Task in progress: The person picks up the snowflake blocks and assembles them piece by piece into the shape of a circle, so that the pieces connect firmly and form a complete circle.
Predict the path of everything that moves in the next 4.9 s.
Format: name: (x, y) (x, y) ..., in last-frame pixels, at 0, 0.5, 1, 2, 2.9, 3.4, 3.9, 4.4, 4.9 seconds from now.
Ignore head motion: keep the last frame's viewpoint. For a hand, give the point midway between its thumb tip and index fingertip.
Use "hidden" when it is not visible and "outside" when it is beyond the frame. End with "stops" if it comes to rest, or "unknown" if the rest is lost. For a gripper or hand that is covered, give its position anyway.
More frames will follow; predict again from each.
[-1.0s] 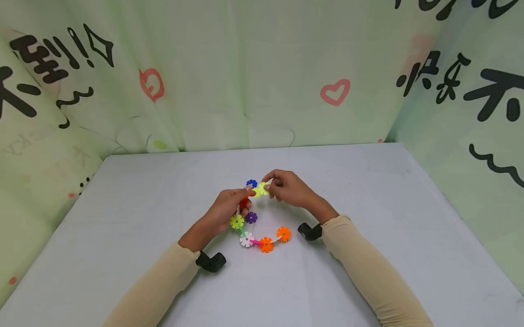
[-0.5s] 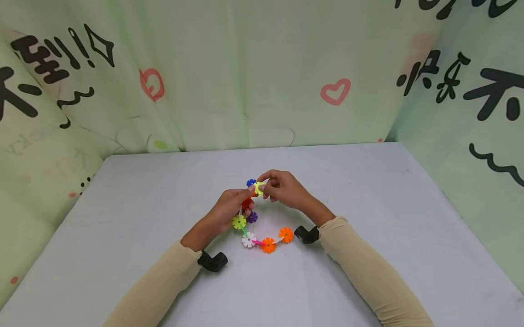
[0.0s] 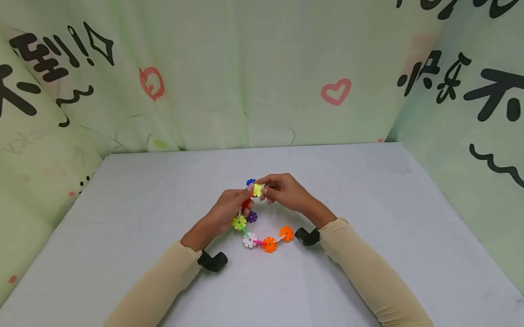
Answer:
yellow-green snowflake block: (259, 190) (258, 191) (256, 192) (256, 196) (266, 190) (261, 191) (258, 194) (255, 193) (247, 196)

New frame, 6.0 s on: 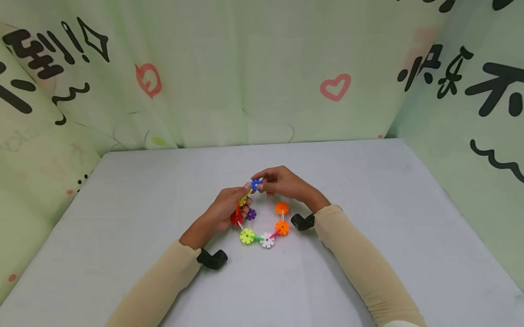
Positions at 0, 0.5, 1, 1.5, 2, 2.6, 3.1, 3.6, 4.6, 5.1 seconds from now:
multicolored snowflake block chain: (259, 223) (259, 222) (260, 222) (252, 224) (249, 227) (250, 227) (253, 228) (253, 229) (251, 220) (252, 216)
yellow-green snowflake block: (249, 193) (248, 192) (247, 194) (233, 199) (232, 200) (235, 201) (239, 201) hidden hidden hidden
blue snowflake block: (256, 184) (256, 184) (255, 186) (238, 191) (237, 193) (240, 196) (245, 196) (247, 197) (238, 188) (239, 188)
purple snowflake block: (251, 213) (251, 213) (251, 213) (251, 213) (248, 215) (253, 196) (253, 190) (254, 194) (249, 187) (251, 186)
left hand: (261, 189) (259, 188) (260, 188) (249, 191) (246, 188) (250, 191) (255, 190) (254, 191) (256, 184) (257, 183)
right hand: (264, 182) (263, 182) (261, 184) (263, 196) (257, 213) (263, 194) (264, 190) (264, 197) (277, 201) (271, 190)

